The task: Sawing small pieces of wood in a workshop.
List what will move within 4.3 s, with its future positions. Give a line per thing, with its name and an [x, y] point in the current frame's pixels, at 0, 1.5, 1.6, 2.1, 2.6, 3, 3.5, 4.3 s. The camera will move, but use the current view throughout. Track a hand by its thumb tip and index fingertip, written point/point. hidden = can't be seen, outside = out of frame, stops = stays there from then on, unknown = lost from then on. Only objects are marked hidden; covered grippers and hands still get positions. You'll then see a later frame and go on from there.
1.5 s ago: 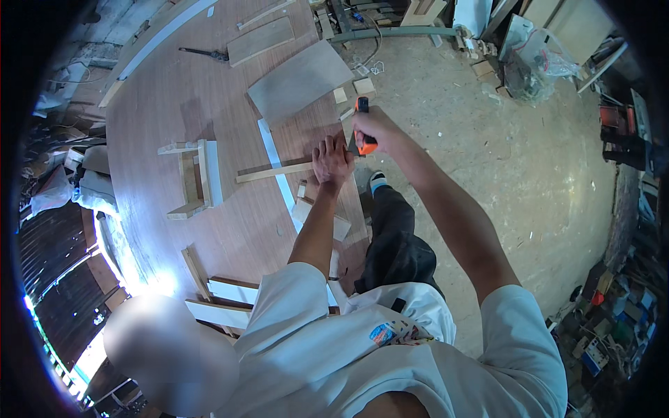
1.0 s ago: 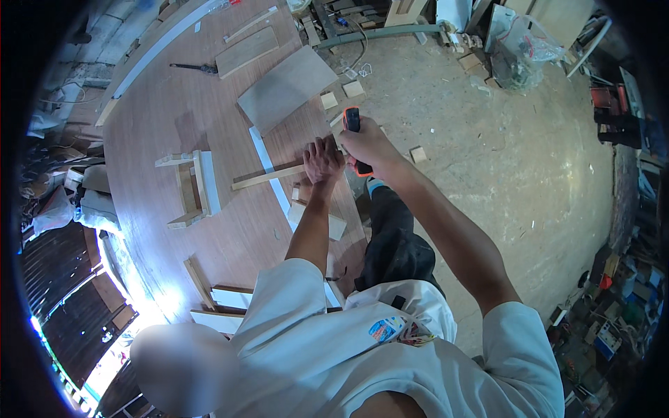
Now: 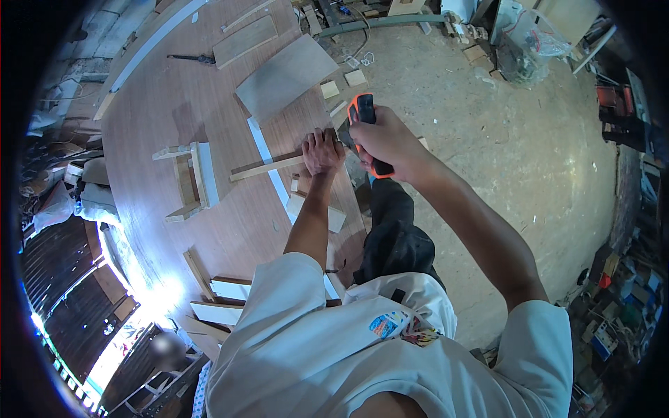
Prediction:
right hand: [352, 131]/[356, 130] [354, 123]/[358, 122] [362, 128]/[365, 126] [342, 116]/[343, 117] [348, 128]/[349, 127] [349, 122]/[353, 121] [348, 131]/[350, 128] [357, 125]/[364, 123]

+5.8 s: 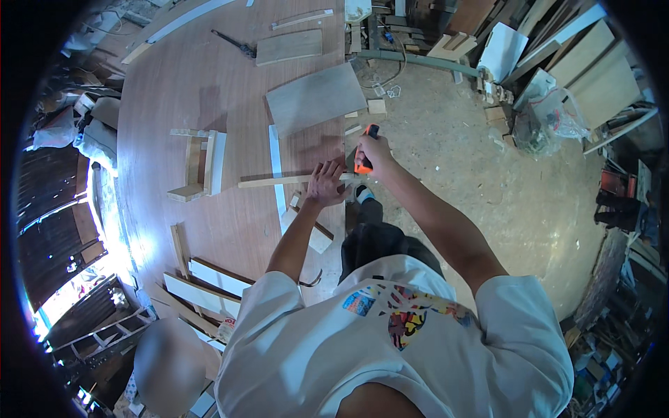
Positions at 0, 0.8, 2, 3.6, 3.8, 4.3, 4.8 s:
hand saw with orange and black handle: [364, 155] [437, 120] [313, 62] [293, 94] stops
long thin wooden strip: [297, 179] [347, 201] [287, 252] [287, 274] [279, 280] [281, 280] [291, 274]
left hand: [344, 180]/[343, 167] [399, 179]/[393, 184] [285, 209]/[273, 210] [297, 234]/[282, 229] [290, 239]/[273, 235] [294, 240]/[273, 237] [299, 236]/[278, 230]
right hand: [358, 142]/[362, 142] [435, 174]/[441, 171] [322, 113]/[312, 98] [271, 184]/[289, 193] [278, 197]/[285, 201] [289, 217]/[277, 209] [286, 208]/[291, 203]

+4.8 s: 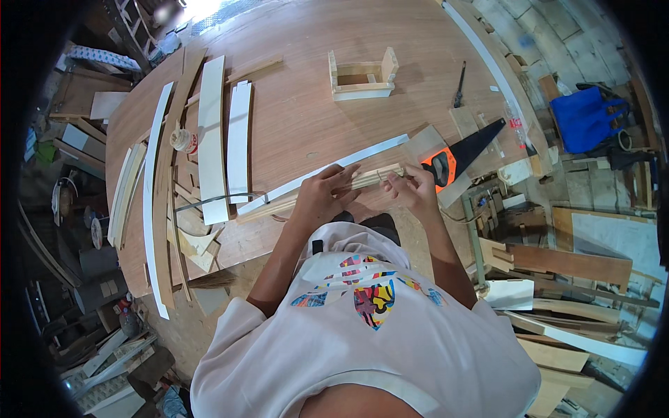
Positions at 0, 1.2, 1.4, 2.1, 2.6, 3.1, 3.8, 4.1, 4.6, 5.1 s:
hand saw with orange and black handle: [461, 156] [461, 156] [461, 156] [460, 153] [464, 149] [468, 281] [414, 250] [415, 246] [420, 241] [416, 232]
long thin wooden strip: [318, 194] [290, 214] [289, 217] [300, 213] [344, 191] [370, 185] [369, 174] [371, 173] [367, 171] [366, 169]
left hand: [360, 193]/[359, 172] [354, 183]/[340, 198] [344, 181]/[334, 202] [352, 203]/[345, 197] [386, 220]/[390, 212] [387, 221]/[396, 215] [380, 215]/[390, 212] stops
right hand: [389, 175]/[387, 178] [365, 169]/[376, 184] [365, 171]/[373, 189] [416, 174]/[428, 167] [429, 161]/[441, 160] [450, 293]/[455, 295] [386, 260]/[389, 261] [387, 253]/[391, 251] [413, 240]/[414, 243] [420, 224]/[419, 228]

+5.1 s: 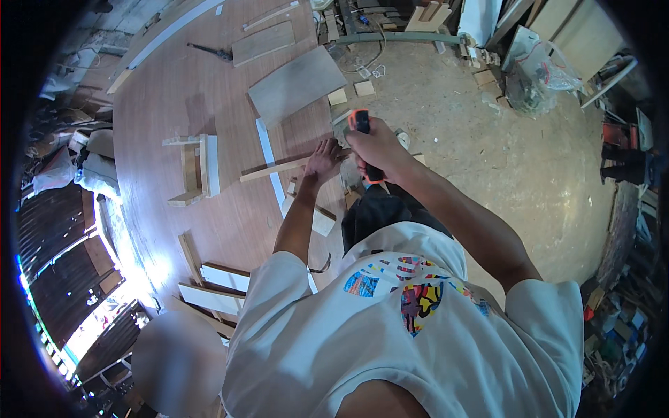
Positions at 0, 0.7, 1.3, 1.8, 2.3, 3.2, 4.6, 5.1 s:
hand saw with orange and black handle: [361, 141] [355, 122] [348, 122] [352, 120] [350, 124] [339, 123] [353, 123] [353, 123]
right hand: [350, 138]/[355, 140] [344, 117]/[347, 116] [335, 113]/[338, 115] [339, 113]/[341, 118] [337, 120]/[341, 123] [326, 119]/[329, 119] [342, 121]/[345, 120] [342, 122]/[345, 120]

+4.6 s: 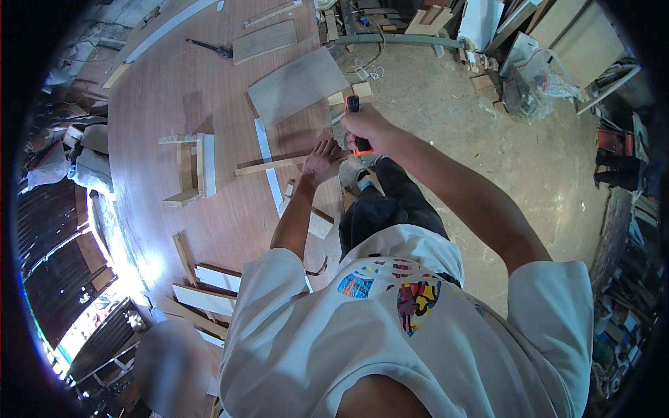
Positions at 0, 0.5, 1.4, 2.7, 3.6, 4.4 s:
hand saw with orange and black handle: [354, 127] [354, 128] [355, 133] [335, 94] [297, 107] [295, 109]
long thin wooden strip: [291, 162] [291, 161] [290, 160] [293, 176] [304, 280] [286, 278]
left hand: [343, 159]/[338, 149] [342, 160]/[339, 149] [343, 157]/[341, 150] [294, 174]/[293, 179] [261, 247]/[286, 249] [297, 191]/[306, 210]
right hand: [343, 125]/[346, 124] [343, 126]/[346, 124] [346, 130]/[349, 127] [370, 169]/[359, 152] [325, 169]/[308, 153] [293, 176]/[324, 171]

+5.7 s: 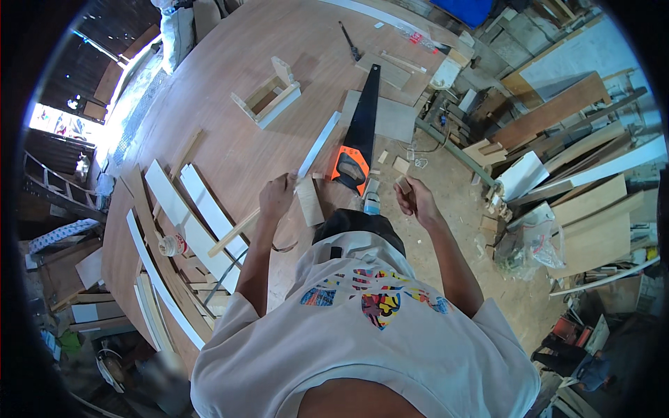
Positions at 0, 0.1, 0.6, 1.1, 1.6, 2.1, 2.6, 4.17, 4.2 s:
long thin wooden strip: [249, 219] [248, 218] [259, 219] [270, 219] stops
small wooden piece: [402, 184] [400, 184] [401, 188] [402, 175] [360, 143] [327, 149] [331, 142] stops
small wooden piece: [318, 176] [318, 176] [318, 176] [311, 173] [304, 170] [298, 231] [272, 235] [286, 240] [286, 236]
left hand: [295, 173]/[289, 184] [290, 172]/[284, 181] [281, 181]/[273, 173] [320, 184]/[321, 172] [309, 172]/[301, 171] [300, 231]/[292, 234] [274, 231]/[272, 235] [290, 239]/[284, 243] [289, 235]/[283, 239]
right hand: [410, 172]/[398, 190] [410, 175]/[397, 187] [401, 193]/[401, 189] [399, 180]/[404, 175] [362, 144]/[363, 142] [329, 151]/[327, 147] [347, 146]/[341, 140] [287, 118]/[275, 115] [284, 117]/[273, 113]

